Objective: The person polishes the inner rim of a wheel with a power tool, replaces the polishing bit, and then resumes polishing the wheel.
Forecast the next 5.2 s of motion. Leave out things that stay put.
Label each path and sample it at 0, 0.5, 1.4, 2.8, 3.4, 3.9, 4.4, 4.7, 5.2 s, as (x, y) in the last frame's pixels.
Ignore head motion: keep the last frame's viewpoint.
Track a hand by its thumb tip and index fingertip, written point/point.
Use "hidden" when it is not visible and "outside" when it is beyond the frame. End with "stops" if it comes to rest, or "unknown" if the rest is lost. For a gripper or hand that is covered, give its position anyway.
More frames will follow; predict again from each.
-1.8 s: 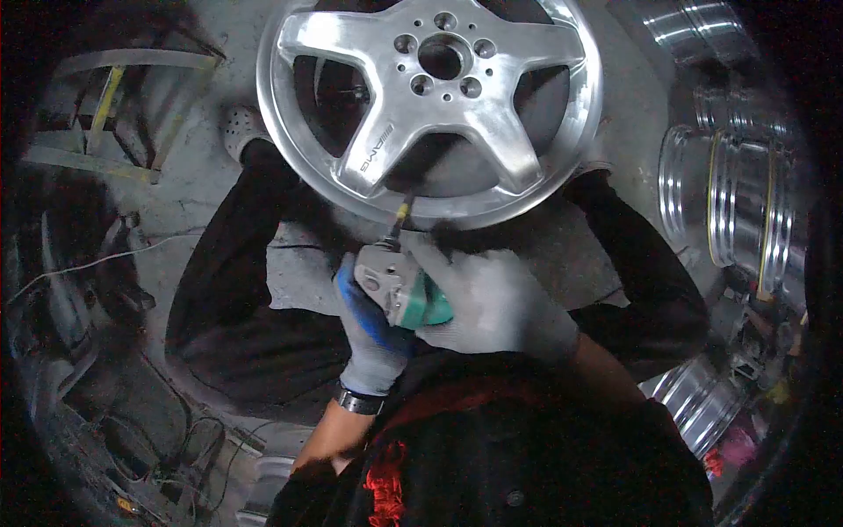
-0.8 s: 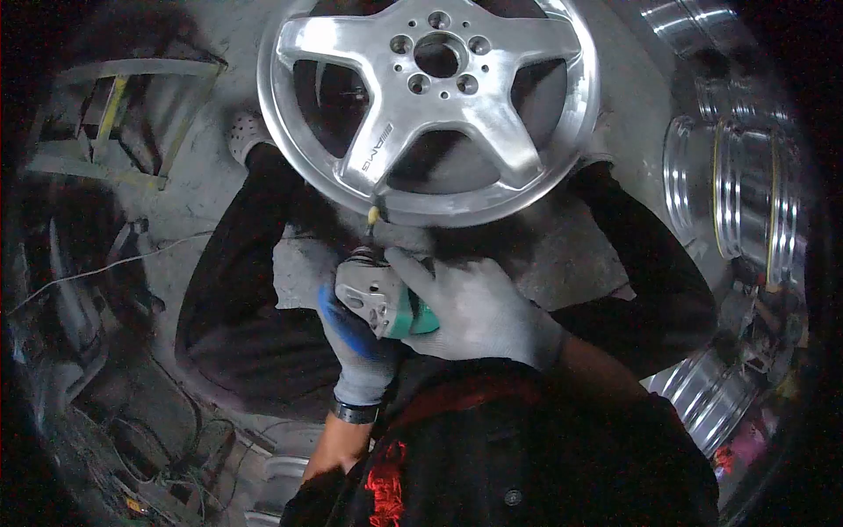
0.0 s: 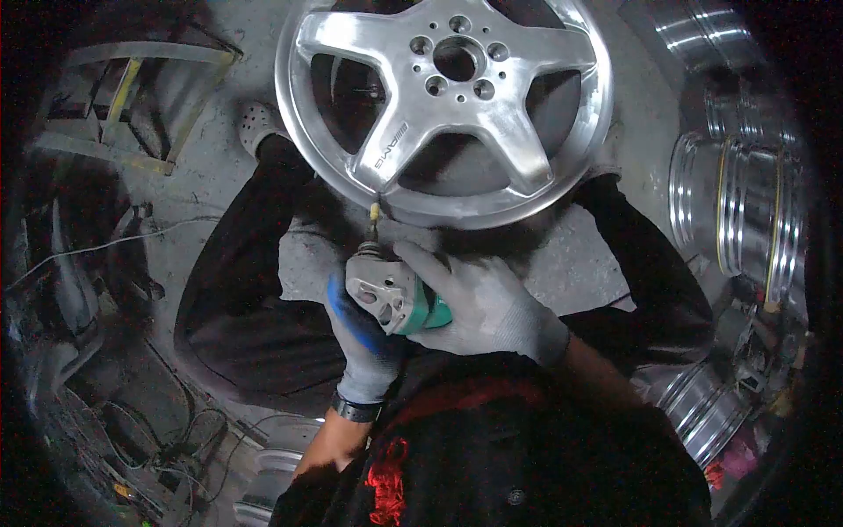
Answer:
green and silver angle grinder with polishing bit: (390, 292) (358, 276) (377, 284) (380, 292) (386, 297) (409, 304) (391, 301) (379, 299) (375, 302)
left hand: (338, 271)/(364, 252) (309, 259)/(334, 231) (347, 265)/(335, 241) (329, 271)/(361, 246) (344, 276)/(373, 253) (376, 287)/(402, 269) (350, 278)/(393, 254) (340, 280)/(378, 253) (343, 281)/(387, 260)
right hand: (417, 324)/(411, 239) (399, 303)/(383, 222) (414, 312)/(403, 226) (420, 319)/(411, 242) (429, 326)/(419, 249) (449, 337)/(436, 262) (439, 336)/(422, 264) (431, 331)/(417, 261) (430, 329)/(414, 272)

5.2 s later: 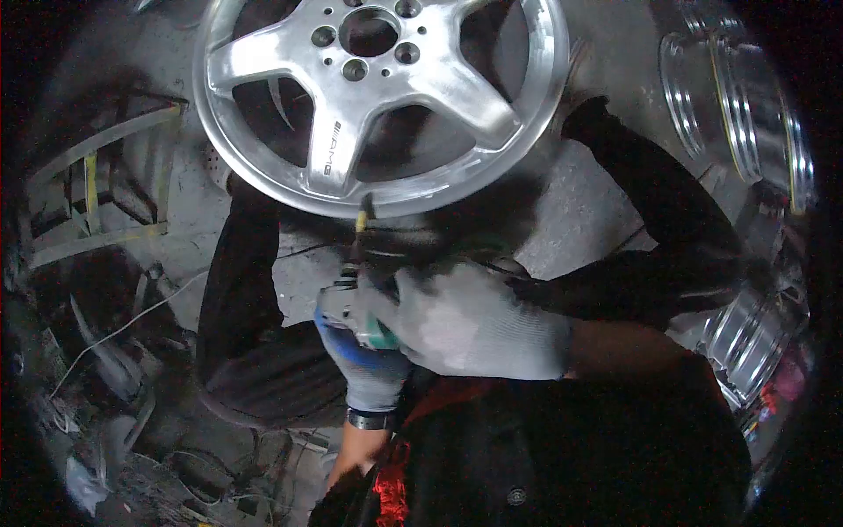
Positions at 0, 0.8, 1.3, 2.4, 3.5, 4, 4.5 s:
green and silver angle grinder with polishing bit: (356, 314) (349, 312) (369, 308) (341, 308) (338, 303) (386, 301) (383, 298)
left hand: (324, 299)/(363, 264) (321, 300)/(350, 267) (333, 294)/(370, 257) (299, 302)/(336, 265) (303, 294)/(337, 255) (352, 292)/(386, 257) (344, 286)/(381, 258)
right hand: (414, 330)/(381, 276) (407, 333)/(373, 275) (422, 334)/(388, 270) (396, 342)/(358, 279) (391, 332)/(349, 269) (447, 340)/(409, 273) (439, 336)/(399, 271)

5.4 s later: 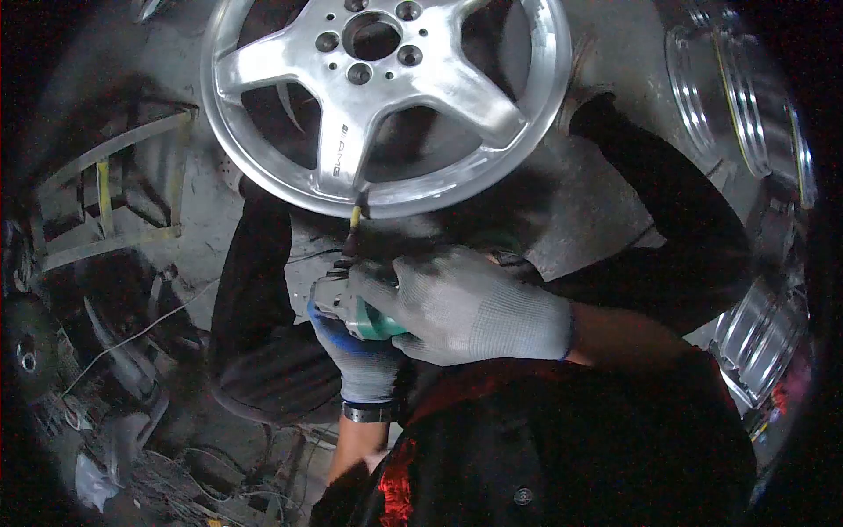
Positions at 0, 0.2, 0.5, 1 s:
green and silver angle grinder with polishing bit: (348, 303) (371, 297) (355, 300) (369, 293)
left hand: (317, 291)/(347, 260) (339, 284)/(371, 257) (329, 288)/(358, 260) (343, 279)/(370, 258)
right hand: (402, 332)/(358, 269) (428, 333)/(390, 265) (409, 328)/(367, 264) (424, 324)/(385, 257)

